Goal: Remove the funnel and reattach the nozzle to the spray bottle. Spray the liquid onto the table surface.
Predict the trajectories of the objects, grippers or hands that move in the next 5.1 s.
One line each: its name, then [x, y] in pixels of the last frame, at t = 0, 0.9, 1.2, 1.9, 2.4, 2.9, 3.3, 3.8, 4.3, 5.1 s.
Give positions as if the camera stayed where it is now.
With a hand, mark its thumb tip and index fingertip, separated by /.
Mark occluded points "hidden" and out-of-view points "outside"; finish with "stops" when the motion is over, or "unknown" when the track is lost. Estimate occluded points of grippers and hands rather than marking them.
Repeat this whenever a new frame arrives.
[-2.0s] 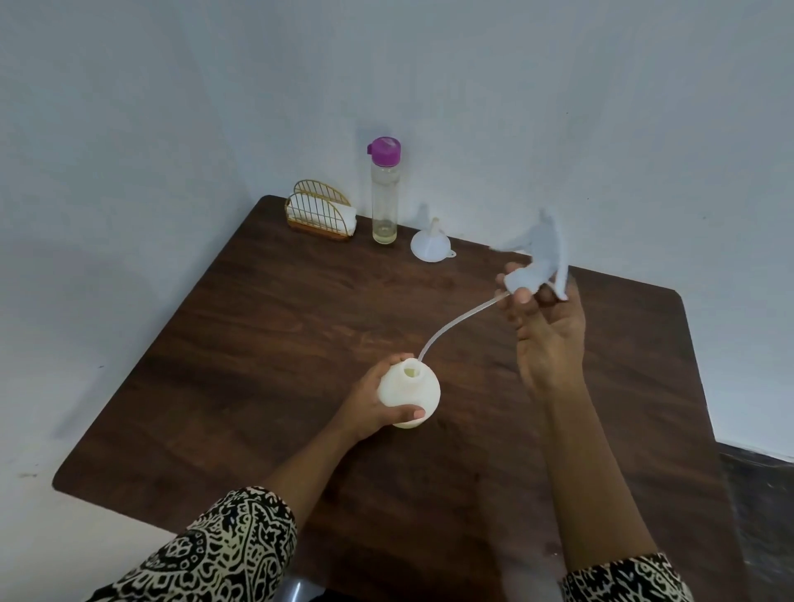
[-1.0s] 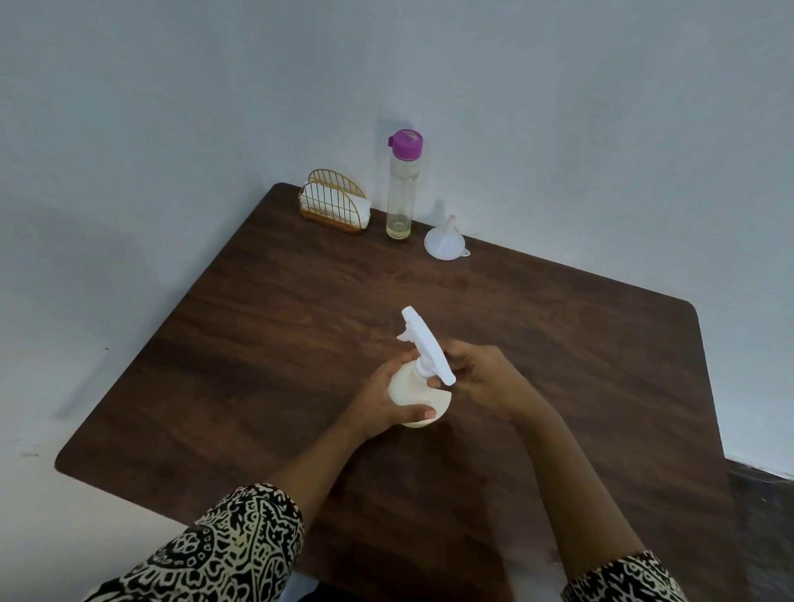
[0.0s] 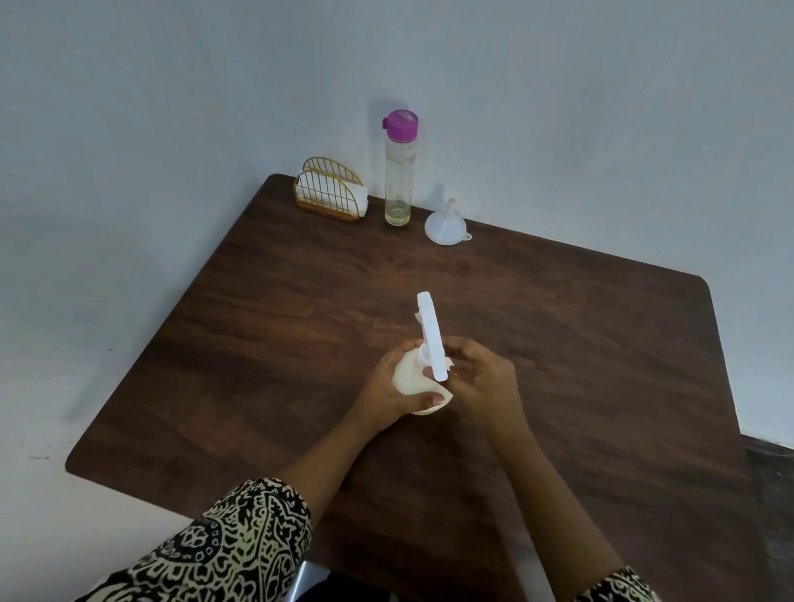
translucent spray bottle body: [421, 384] [417, 382] [420, 383] [418, 377] [429, 373] [427, 367] [431, 373] [456, 417] [505, 550] outside
white trigger spray nozzle: [431, 336] [439, 336] [440, 338] [444, 337] [452, 326] [453, 323] [456, 326] [485, 365] [515, 448] [565, 488]
left hand: [442, 399]/[423, 353] [440, 396]/[427, 347] [443, 398]/[422, 350] [449, 382]/[422, 347] [436, 405]/[427, 334] [444, 398]/[432, 338] [463, 397]/[424, 340] [406, 432]/[380, 376] [381, 452]/[363, 407] [382, 453]/[362, 405]
right hand: [426, 368]/[430, 344] [411, 365]/[437, 337] [425, 364]/[432, 341] [423, 358]/[439, 343] [440, 353]/[434, 332] [442, 351]/[444, 330] [421, 348]/[463, 314] [455, 385]/[459, 336] [490, 471]/[478, 453] [532, 495]/[535, 501]

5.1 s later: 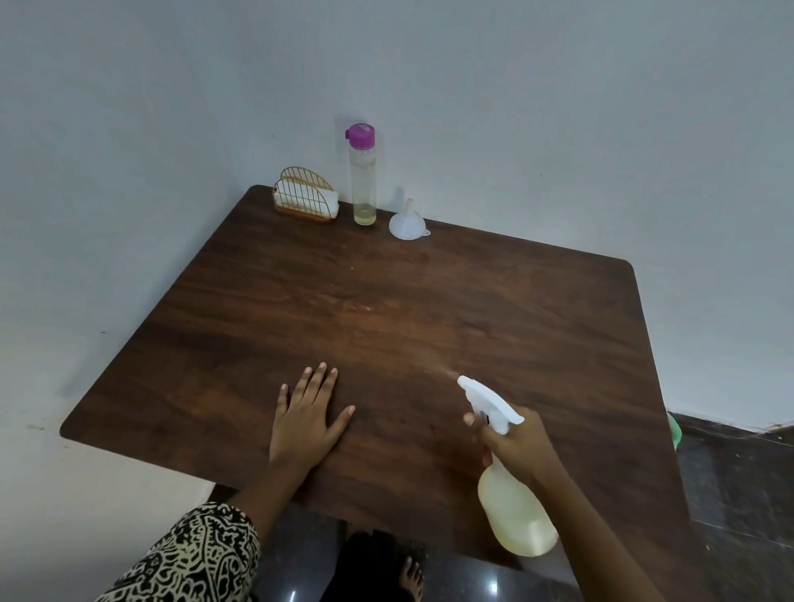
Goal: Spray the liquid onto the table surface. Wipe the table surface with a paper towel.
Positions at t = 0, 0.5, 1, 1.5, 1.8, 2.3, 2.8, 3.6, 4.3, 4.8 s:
translucent spray bottle body: [516, 511] [509, 511] [505, 502] [457, 443] [449, 399] [459, 233] [461, 221] stops
white trigger spray nozzle: [490, 402] [488, 402] [499, 407] [479, 404] [476, 338] [477, 187] [474, 170] [466, 166] stops
folded white paper towel: hidden hidden hidden hidden hidden hidden hidden [316, 192] [310, 186] [285, 140]
left hand: [348, 407]/[332, 371] [349, 406]/[331, 372] [349, 407]/[330, 371] [349, 405]/[331, 371] [338, 375]/[321, 343] [325, 325]/[299, 306] [322, 324]/[299, 307] [301, 196]/[305, 158] [298, 189]/[304, 164] [294, 150]/[298, 139]
right hand: [469, 419]/[472, 424] [465, 413]/[463, 411] [477, 419]/[470, 407] [451, 443]/[467, 413] [455, 380]/[474, 360] [465, 215]/[478, 205] [467, 202]/[474, 190] [333, 196]/[341, 192] [328, 178]/[331, 184] [300, 121]/[301, 126]

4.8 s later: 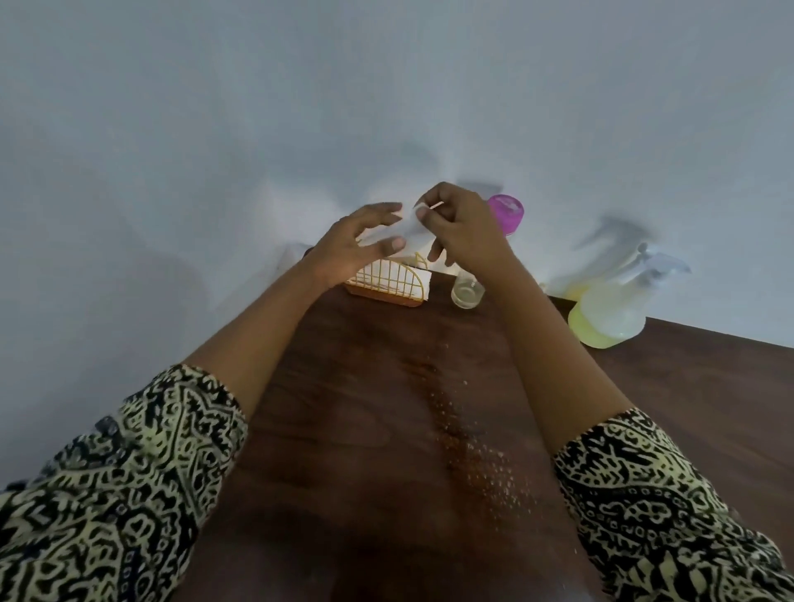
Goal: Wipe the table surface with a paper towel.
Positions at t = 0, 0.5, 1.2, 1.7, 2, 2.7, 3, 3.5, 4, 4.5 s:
folded white paper towel: [397, 232] [553, 521] [604, 563] [603, 522] [558, 535] [528, 449] [541, 449] [472, 401] [439, 349] [372, 342]
left hand: [407, 243]/[404, 219] [543, 528]/[542, 525] [410, 520]/[377, 477] [410, 517]/[376, 476] [411, 518]/[376, 476] [391, 477]/[353, 443] [383, 477]/[350, 443] [380, 478]/[350, 445] [340, 470]/[313, 441] [340, 469]/[306, 440]
right hand: [424, 205]/[421, 210] [582, 450]/[582, 449] [564, 593]/[579, 534] [559, 547]/[580, 487] [526, 579]/[531, 512] [485, 470]/[512, 421] [503, 470]/[527, 422] [432, 423]/[455, 380] [401, 369]/[423, 332] [331, 366]/[358, 326]

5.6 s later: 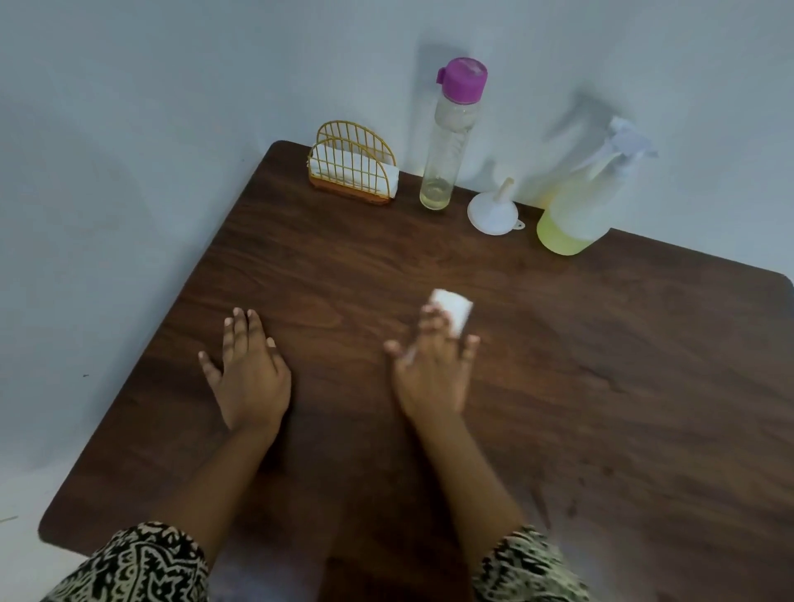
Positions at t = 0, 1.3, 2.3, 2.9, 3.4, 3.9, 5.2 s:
folded white paper towel: [442, 326] [637, 584] [545, 419] [538, 353] [415, 271] [440, 248] [309, 345]
left hand: [265, 344]/[248, 313] [346, 449]/[325, 410] [345, 436]/[323, 399] [303, 360]/[273, 331] [302, 360]/[272, 331] [301, 359]/[273, 327] [247, 459]/[229, 422]
right hand: [391, 341]/[432, 306] outside/[607, 547] [502, 440]/[529, 386] [495, 364]/[530, 326] [377, 291]/[403, 254] [394, 253]/[434, 229] [266, 381]/[295, 328]

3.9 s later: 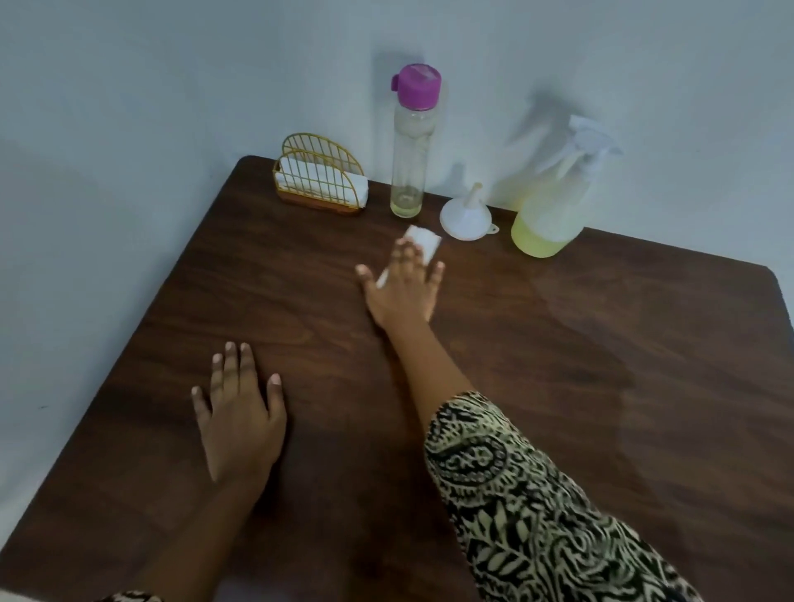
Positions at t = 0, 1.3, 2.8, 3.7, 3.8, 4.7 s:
folded white paper towel: [411, 257] [275, 365] [561, 509] [494, 315] [496, 296] [442, 418]
left hand: [269, 379]/[239, 348] [212, 488]/[193, 450] [261, 519]/[232, 478] [314, 388]/[278, 356] [314, 389]/[279, 358] [451, 400]/[459, 363]
right hand: [363, 265]/[405, 238] [230, 405]/[261, 347] [507, 514]/[554, 477] [453, 325]/[486, 297] [454, 300]/[491, 280] [459, 410]/[442, 407]

